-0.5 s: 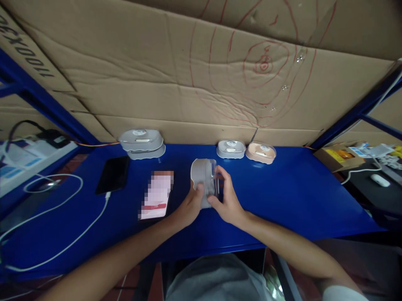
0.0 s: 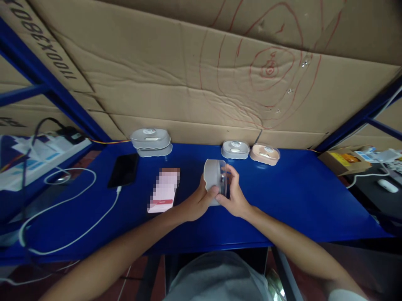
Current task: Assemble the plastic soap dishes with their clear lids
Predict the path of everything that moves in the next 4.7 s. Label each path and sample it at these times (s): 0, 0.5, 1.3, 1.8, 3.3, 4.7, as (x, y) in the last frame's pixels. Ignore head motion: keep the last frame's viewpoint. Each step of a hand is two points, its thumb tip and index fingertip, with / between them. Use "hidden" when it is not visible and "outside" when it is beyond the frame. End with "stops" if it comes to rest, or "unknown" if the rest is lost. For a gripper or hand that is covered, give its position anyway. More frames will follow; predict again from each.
grey soap dish: (212, 177) (211, 176) (210, 172) (213, 179) (212, 165) (213, 169)
clear lid with sticker: (224, 179) (223, 180) (216, 176) (216, 178) (213, 162) (214, 165)
left hand: (218, 186)/(223, 167) (217, 189)/(221, 166) (216, 175)/(213, 165) (211, 174)/(210, 157) (205, 172)/(209, 161) (205, 176)/(205, 163)
right hand: (214, 196)/(226, 165) (211, 201)/(227, 166) (213, 192)/(214, 169) (213, 194)/(217, 163) (220, 179)/(223, 153) (216, 177)/(215, 158)

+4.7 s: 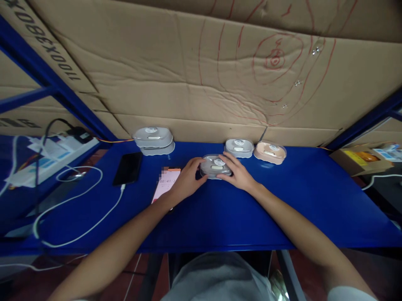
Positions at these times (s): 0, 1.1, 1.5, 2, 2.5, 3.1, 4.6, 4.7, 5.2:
grey soap dish: (215, 167) (212, 167) (209, 159) (199, 151) stops
clear lid with sticker: (216, 164) (214, 164) (210, 155) (199, 146) stops
peach soap dish: (270, 153) (270, 153) (270, 153) (258, 165) (224, 192) (224, 191) (273, 159) stops
clear lid with sticker: (271, 149) (271, 149) (271, 149) (260, 162) (226, 183) (239, 166) (238, 166) (238, 166) (235, 163)
cream soap dish tray: hidden hidden hidden hidden hidden (222, 190) (216, 179) (216, 178) (218, 176)
left hand: (206, 174)/(207, 162) (207, 175)/(206, 162) (204, 171)/(207, 160) (212, 178)/(213, 157) (223, 207)/(224, 168) (220, 208)/(226, 181) (212, 192)/(213, 169) (214, 190)/(211, 164) (219, 189)/(211, 161)
right hand: (217, 176)/(218, 156) (218, 177)/(218, 154) (244, 158)/(247, 141) (259, 172)/(260, 160) (230, 199)/(224, 179) (243, 178)/(239, 167) (238, 180)/(236, 162) (239, 177)/(236, 162) (240, 168)/(235, 160)

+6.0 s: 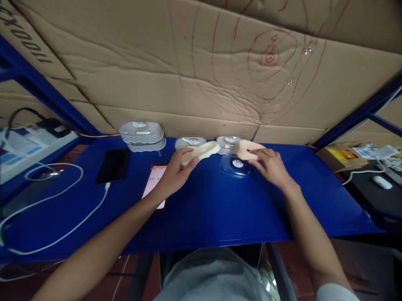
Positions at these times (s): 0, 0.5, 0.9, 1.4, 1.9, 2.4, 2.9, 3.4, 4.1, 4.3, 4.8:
peach soap dish: (249, 150) (241, 147) (209, 170) (204, 164) (211, 172) (216, 172) (214, 175) (215, 173) (214, 176) (214, 176) (219, 176)
clear lid with sticker: (236, 166) (236, 166) (236, 166) (233, 162) (221, 166) (223, 172) (221, 174) (223, 173) (223, 177) (221, 179) (223, 175)
cream soap dish tray: (201, 152) (205, 165) (211, 184) (204, 165) hidden hidden hidden hidden hidden hidden hidden
left hand: (198, 158)/(195, 152) (209, 174)/(196, 155) (212, 175)/(206, 157) (190, 153)/(199, 153) (202, 163)/(210, 161) (205, 167)/(212, 161) (206, 168)/(212, 163) (205, 167)/(212, 162) (208, 174)/(213, 166) (208, 176)/(214, 166) (209, 172)/(216, 169)
right hand: (248, 163)/(246, 156) (241, 162)/(240, 152) (211, 194)/(208, 173) (232, 169)/(233, 154) (225, 180)/(223, 158) (217, 195)/(228, 160) (216, 194)/(222, 162) (216, 196)/(225, 162) (217, 202)/(226, 165) (217, 196)/(222, 169) (220, 197)/(222, 159)

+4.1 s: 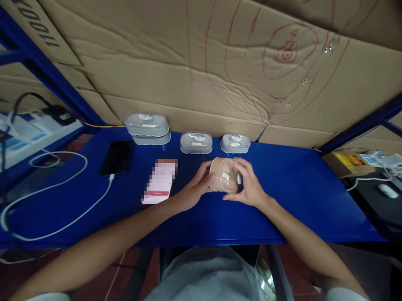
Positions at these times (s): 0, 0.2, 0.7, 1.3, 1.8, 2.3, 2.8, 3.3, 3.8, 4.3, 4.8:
grey soap dish: (197, 144) (197, 144) (197, 144) (197, 144) (218, 172) (224, 183) (225, 181) (238, 163) (224, 179) (220, 182) (215, 172)
clear lid with sticker: (197, 139) (197, 139) (197, 139) (197, 139) (217, 166) (224, 179) (239, 162) (244, 162) (244, 162) (244, 162) (243, 158)
peach soap dish: (222, 175) (223, 174) (226, 174) (266, 152) (271, 151) stops
clear lid with sticker: (231, 176) (229, 177) (230, 174) (269, 149) (272, 147) stops
cream soap dish tray: hidden hidden hidden hidden hidden hidden (222, 181) (218, 194) (204, 187) (220, 180) (213, 171)
left hand: (214, 172)/(219, 163) (215, 174)/(220, 164) (215, 169)/(221, 167) (208, 168)/(210, 159) (214, 185)/(220, 172) (218, 200)/(221, 167) (218, 195)/(217, 162) (218, 197)/(213, 162) (217, 179)/(218, 165) (213, 169)/(219, 166) (200, 155)/(208, 159)
right hand: (221, 201)/(233, 164) (221, 195)/(229, 167) (224, 195)/(228, 158) (266, 158)/(264, 147) (225, 190)/(226, 159) (228, 196)/(226, 166) (236, 177)/(233, 164) (236, 178)/(235, 169) (223, 200)/(221, 169) (220, 201)/(216, 171) (243, 164)/(241, 149)

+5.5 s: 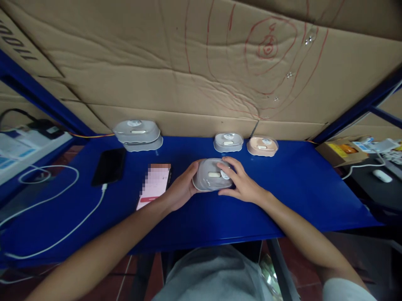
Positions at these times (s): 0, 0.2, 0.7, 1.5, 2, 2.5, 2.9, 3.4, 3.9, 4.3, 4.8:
grey soap dish: (210, 176) (213, 178) (210, 178) (304, 164) (265, 145) (257, 144) stops
clear lid with sticker: (217, 173) (218, 175) (216, 175) (306, 161) (266, 141) (258, 141) stops
grey soap dish: (229, 143) (229, 143) (229, 143) (229, 143) (229, 143) (191, 147) (218, 184) (220, 185) (214, 176) (230, 153) (215, 168)
clear lid with sticker: (229, 138) (229, 138) (229, 138) (229, 138) (229, 138) (192, 141) (219, 178) (225, 161) (230, 162) stops
cream soap dish tray: hidden hidden hidden hidden hidden hidden hidden (219, 184) (214, 190) (214, 172) (207, 174)
left hand: (201, 162)/(210, 161) (202, 164)/(211, 164) (202, 164)/(211, 164) (215, 184)/(219, 179) (213, 186)/(219, 182) (203, 173)/(204, 159) (213, 198)/(211, 162) (212, 196)/(212, 187) (214, 194)/(208, 160) (208, 177)/(196, 150) (205, 172)/(191, 157)
right hand: (218, 195)/(217, 163) (219, 194)/(217, 163) (217, 197)/(215, 165) (305, 167)/(305, 158) (265, 151)/(269, 139) (197, 163)/(194, 148) (225, 190)/(219, 174) (223, 183)/(220, 170) (218, 183)/(216, 177) (242, 156)/(232, 157) (208, 200)/(214, 165)

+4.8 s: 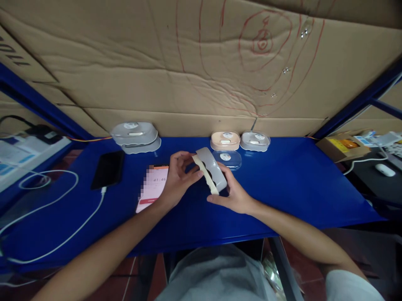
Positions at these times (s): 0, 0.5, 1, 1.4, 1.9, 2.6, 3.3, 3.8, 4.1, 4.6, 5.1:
grey soap dish: (212, 168) (208, 171) (207, 170) (206, 172) (208, 170) (201, 173) (202, 174) (202, 171) (226, 174) (274, 165) (263, 162)
clear lid with sticker: (228, 159) (228, 159) (228, 159) (228, 159) (228, 159) (228, 159) (228, 159) (228, 159) (229, 161) (230, 164) (222, 172)
cream soap dish tray: (205, 174) (205, 180) (202, 180) (200, 181) (196, 177) (198, 181) (203, 186) (185, 164) (226, 171) (272, 165) (261, 161)
left hand: (203, 172)/(188, 157) (198, 169)/(185, 158) (190, 162)/(192, 149) (193, 166)/(193, 150) (190, 160)/(196, 152) (188, 159)/(199, 155) (201, 172)/(200, 157) (197, 167)/(198, 155) (214, 188)/(211, 163) (222, 181)/(226, 161) (216, 183)/(215, 172)
right hand: (206, 200)/(212, 165) (206, 203)/(208, 167) (209, 198)/(208, 170) (205, 207)/(207, 169) (206, 195)/(208, 171) (209, 198)/(206, 171) (212, 197)/(204, 172) (213, 194)/(206, 169) (244, 177)/(230, 169) (283, 177)/(276, 166) (265, 172)/(261, 165)

